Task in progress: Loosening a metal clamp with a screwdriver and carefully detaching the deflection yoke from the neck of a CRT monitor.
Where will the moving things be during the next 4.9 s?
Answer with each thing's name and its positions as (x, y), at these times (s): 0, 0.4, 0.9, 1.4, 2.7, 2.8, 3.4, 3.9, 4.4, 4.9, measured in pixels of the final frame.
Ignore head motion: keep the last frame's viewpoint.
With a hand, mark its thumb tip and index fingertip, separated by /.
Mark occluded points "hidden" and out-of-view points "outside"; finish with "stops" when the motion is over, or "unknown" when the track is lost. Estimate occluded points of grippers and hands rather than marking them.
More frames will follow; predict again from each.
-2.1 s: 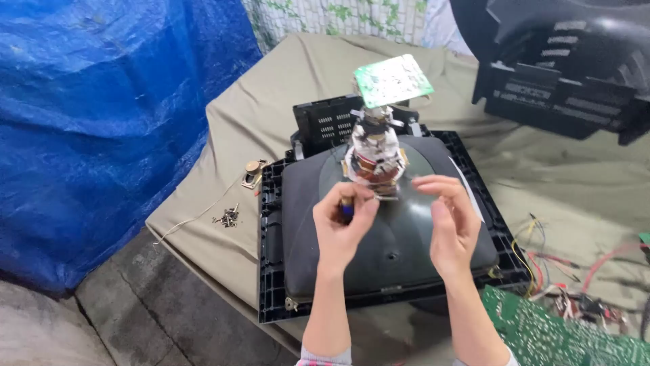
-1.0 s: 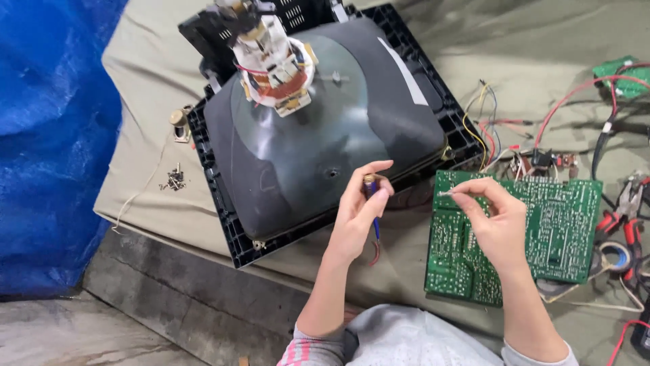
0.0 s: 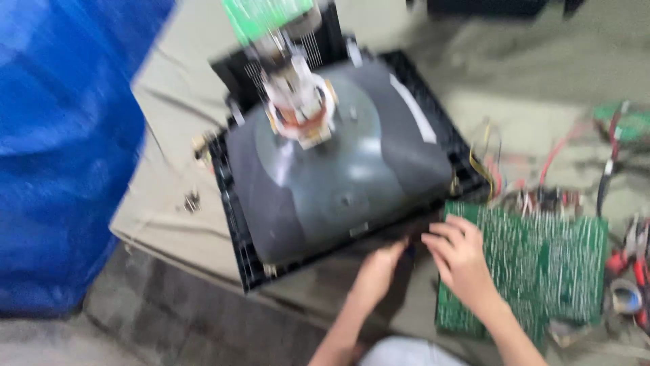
blue screwdriver: (410, 250) (382, 283) hidden hidden hidden hidden hidden hidden hidden hidden
metal ring clamp: (280, 75) (280, 75) (280, 75) (280, 86) (283, 90) (282, 91) (282, 86) stops
long silver screw: (414, 266) (400, 281) hidden hidden hidden hidden hidden hidden hidden hidden
left hand: (390, 259)/(409, 239) (352, 233)/(366, 227) (233, 94)/(229, 79) (247, 109)/(234, 74) (259, 103)/(240, 71) (259, 102)/(239, 70) (262, 97)/(246, 77) (265, 95)/(252, 68) (268, 95)/(252, 75) (268, 91)/(249, 80)
right hand: (431, 246)/(425, 236) (400, 216)/(397, 186) (282, 98)/(277, 68) (269, 101)/(264, 74) (272, 94)/(267, 56) (274, 90)/(270, 56) (289, 60)/(290, 32) (280, 71)/(276, 63) (289, 69)/(281, 58) (291, 66)/(283, 51)

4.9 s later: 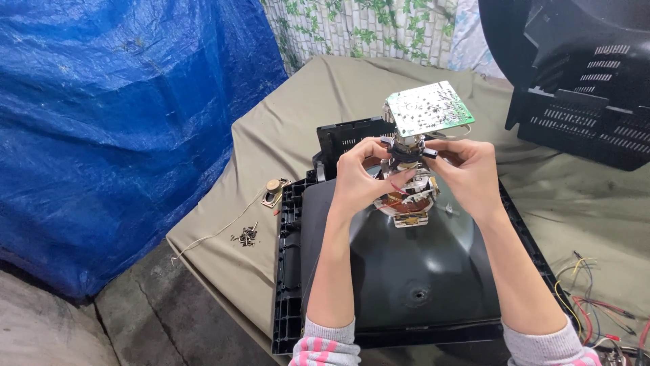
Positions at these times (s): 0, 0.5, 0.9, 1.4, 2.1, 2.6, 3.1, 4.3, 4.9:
right hand: (426, 159)/(424, 145) (421, 158)/(423, 144) (411, 152)/(416, 141) (416, 145)/(418, 136) (433, 160)/(433, 171) (432, 157)/(434, 179) (433, 163)/(427, 175) (431, 176)/(425, 188) (430, 182)/(414, 185)

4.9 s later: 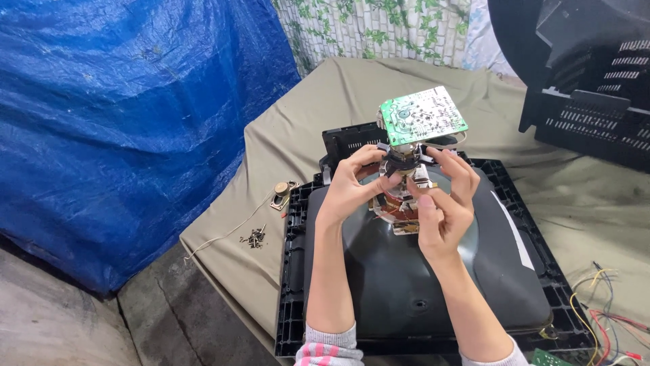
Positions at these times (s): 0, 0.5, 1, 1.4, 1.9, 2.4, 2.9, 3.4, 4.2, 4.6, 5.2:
left hand: (401, 179)/(393, 156) (410, 190)/(394, 157) (396, 179)/(387, 154) (407, 186)/(391, 154) (401, 184)/(387, 155) (389, 188)/(387, 162) (392, 186)/(388, 163) (389, 184)/(388, 163) (394, 187)/(390, 160) (393, 185)/(387, 160) (389, 186)/(389, 161)
right hand: (421, 191)/(407, 194) (418, 171)/(422, 151) (423, 167)/(421, 146) (416, 167)/(418, 145) (410, 176)/(418, 150) (406, 192)/(412, 153) (408, 185)/(420, 141) (415, 181)/(429, 132) (414, 175)/(429, 150) (412, 168)/(429, 154) (414, 166)/(420, 153)

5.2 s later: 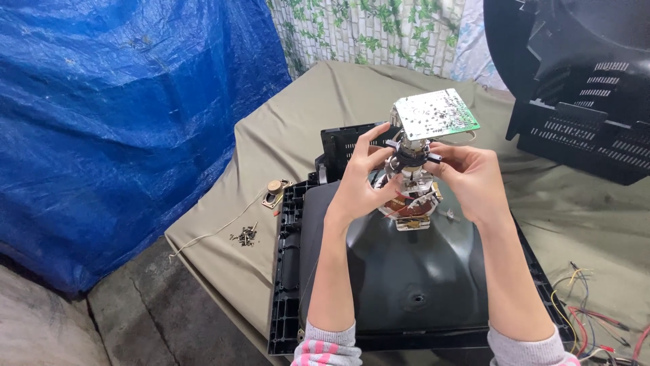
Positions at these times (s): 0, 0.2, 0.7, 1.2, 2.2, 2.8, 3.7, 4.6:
metal ring clamp: (411, 173) (411, 173) (412, 173) (414, 172) (404, 172) (401, 172) (338, 147) (408, 278)
left hand: (400, 181)/(399, 157) (402, 181)/(399, 155) (408, 181)/(401, 155) (395, 148)/(397, 164) (394, 168)/(392, 170) (395, 170)/(391, 169) (332, 153)/(332, 161) (385, 259)/(402, 274)
right hand: (423, 163)/(428, 151) (430, 161)/(429, 152) (425, 161)/(428, 149) (464, 164)/(437, 159) (398, 208)/(430, 165) (443, 163)/(431, 169) (439, 141)/(433, 148) (483, 242)/(487, 228)

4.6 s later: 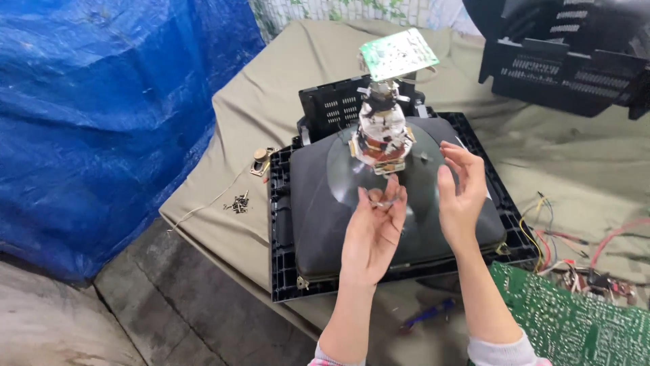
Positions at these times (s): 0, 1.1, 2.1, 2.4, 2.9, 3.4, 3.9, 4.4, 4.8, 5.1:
metal ring clamp: (382, 203) (439, 198) (422, 238) (443, 278) (464, 320) outside outside outside outside outside
long silver screw: (447, 317) hidden hidden hidden hidden outside outside outside outside outside
small dark square nut: hidden (446, 296) (424, 331) stops
left hand: (361, 190)/(376, 200) (434, 202)/(438, 207) (402, 230)/(415, 237) (413, 261)/(452, 257) (461, 329)/(469, 306) outside/(503, 351) outside outside outside outside
right hand: (444, 164)/(447, 152) (441, 296)/(456, 285) (440, 339)/(432, 331) (447, 311)/(445, 310) (437, 331)/(441, 338) outside outside outside outside outside

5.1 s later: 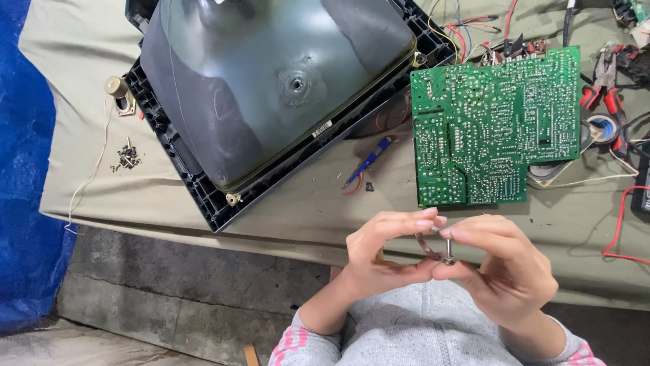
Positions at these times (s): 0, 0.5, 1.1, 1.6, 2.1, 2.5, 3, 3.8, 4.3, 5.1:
metal ring clamp: (431, 245) (430, 250) (432, 250) (437, 246) (437, 250) (433, 255) (429, 256) (424, 258) (429, 261) (428, 264)
long silver screw: (449, 250) (446, 253) (448, 252) (451, 248) (449, 252) (451, 255) (446, 255) (441, 258) (448, 260) (449, 263)
left hand: (444, 262)/(425, 226) (445, 260)/(436, 232) (441, 264)/(437, 235) (444, 261)/(444, 222) (449, 270)/(447, 224) (445, 265)/(429, 238) (435, 259)/(422, 246) (432, 265)/(420, 247) (445, 274)/(433, 247) (443, 270)/(433, 256)
right hand: (437, 274)/(463, 236) (441, 281)/(449, 234) (445, 272)/(453, 239) (453, 274)/(457, 232) (456, 266)/(451, 236) (455, 275)/(452, 240) (452, 272)/(452, 242) (448, 268)/(439, 238) (456, 268)/(442, 241) (459, 272)/(443, 246)

